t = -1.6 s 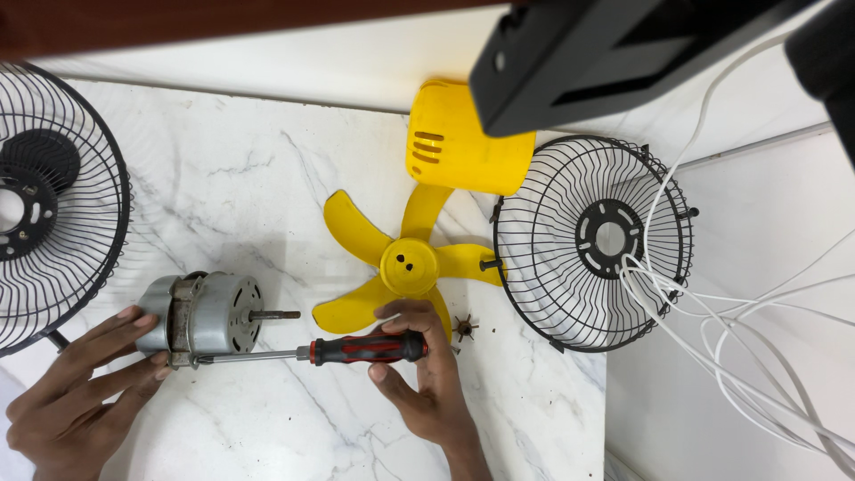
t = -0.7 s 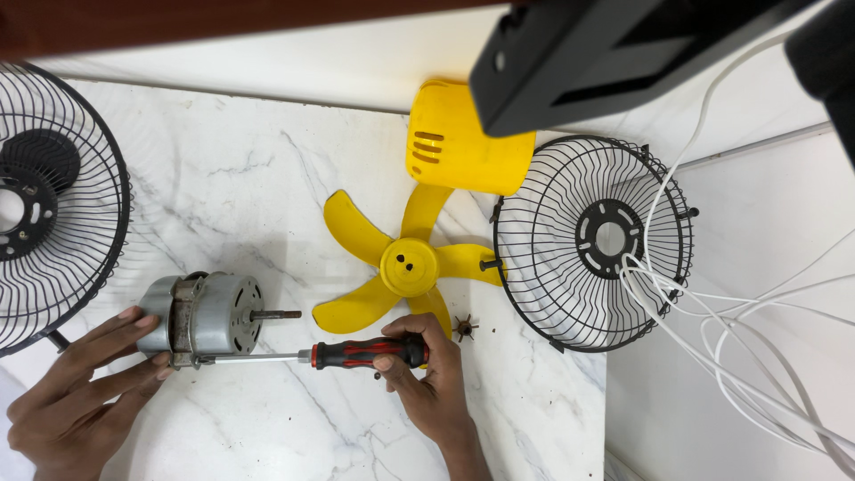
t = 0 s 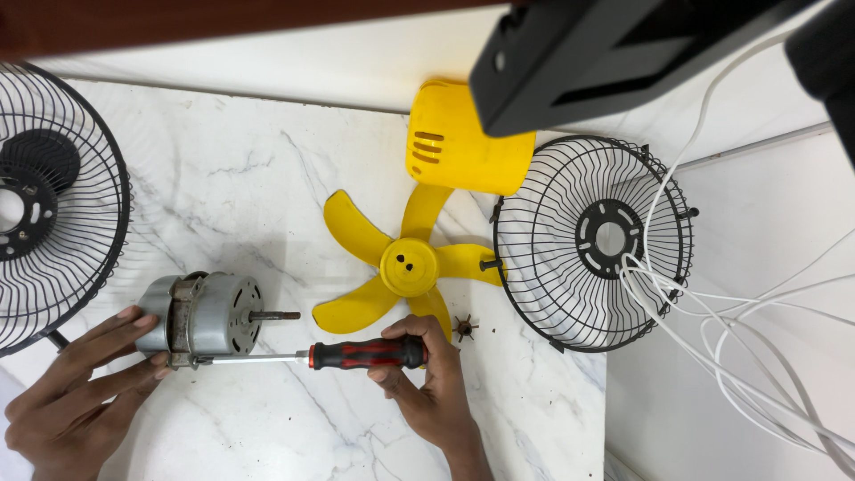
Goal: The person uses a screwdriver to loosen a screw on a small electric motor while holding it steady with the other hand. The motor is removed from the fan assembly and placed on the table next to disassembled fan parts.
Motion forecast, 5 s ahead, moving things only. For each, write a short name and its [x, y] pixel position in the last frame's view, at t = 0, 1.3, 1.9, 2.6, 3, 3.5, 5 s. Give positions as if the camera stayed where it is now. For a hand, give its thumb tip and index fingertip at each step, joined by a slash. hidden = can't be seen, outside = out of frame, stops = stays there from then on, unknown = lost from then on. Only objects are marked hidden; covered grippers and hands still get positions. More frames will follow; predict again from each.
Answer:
right hand: [366, 363]/[387, 335] [376, 369]/[391, 353] [367, 355]/[384, 339] [367, 368]/[381, 338] [369, 356]/[383, 331] [377, 352]/[390, 334] [369, 367]/[396, 345]

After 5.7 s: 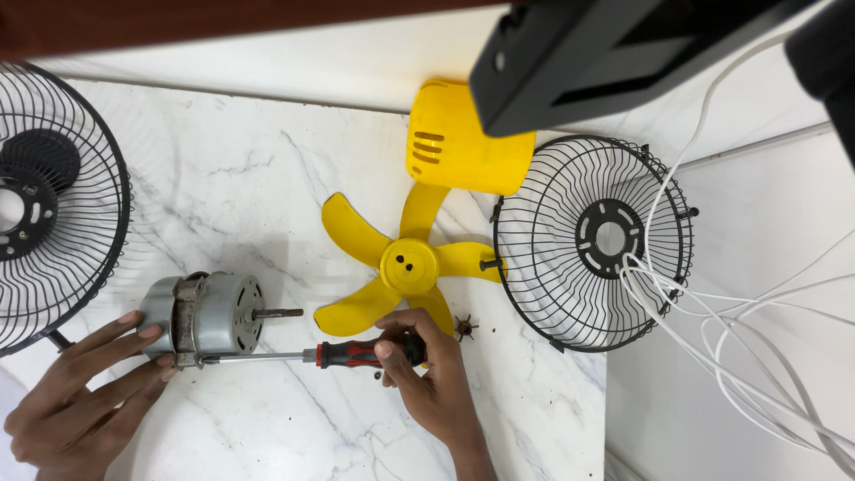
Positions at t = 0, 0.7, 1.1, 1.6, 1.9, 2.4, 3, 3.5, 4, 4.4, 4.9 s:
right hand: [378, 344]/[381, 333] [387, 350]/[396, 329] [380, 356]/[390, 331] [385, 363]/[393, 337] [379, 337]/[384, 320] [379, 363]/[396, 336] [380, 358]/[397, 325] [391, 345]/[392, 334] [376, 375]/[396, 344] [378, 377]/[396, 345] [387, 341]/[390, 327]

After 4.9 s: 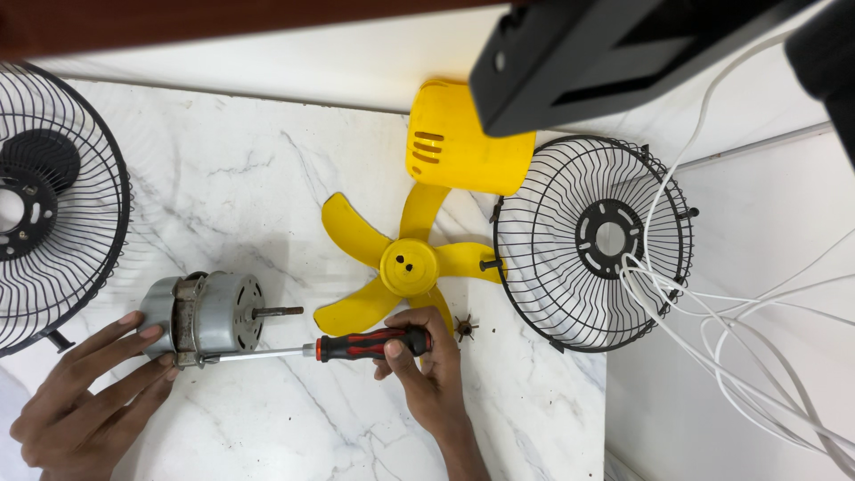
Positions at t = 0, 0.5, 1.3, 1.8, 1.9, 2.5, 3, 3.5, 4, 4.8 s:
right hand: [387, 341]/[390, 327] [382, 365]/[401, 338] [375, 343]/[384, 329] [381, 363]/[389, 341] [377, 360]/[387, 337] [381, 355]/[385, 341] [379, 377]/[391, 357] [386, 357]/[392, 334] [390, 333]/[395, 314] [375, 358]/[387, 331]

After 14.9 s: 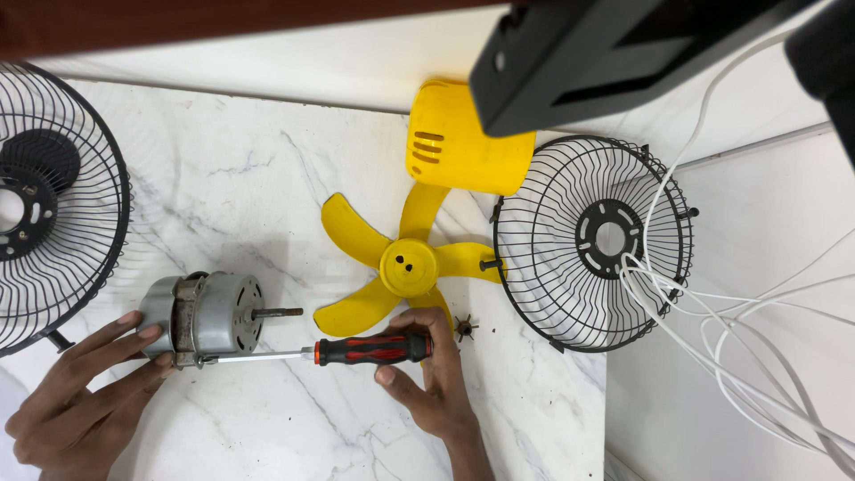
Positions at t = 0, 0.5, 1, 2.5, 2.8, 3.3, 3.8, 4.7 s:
right hand: [380, 369]/[400, 327] [384, 346]/[394, 326] [384, 366]/[402, 339] [385, 373]/[404, 343] [385, 370]/[398, 345] [381, 352]/[396, 324] [388, 346]/[390, 330] [388, 360]/[398, 339]

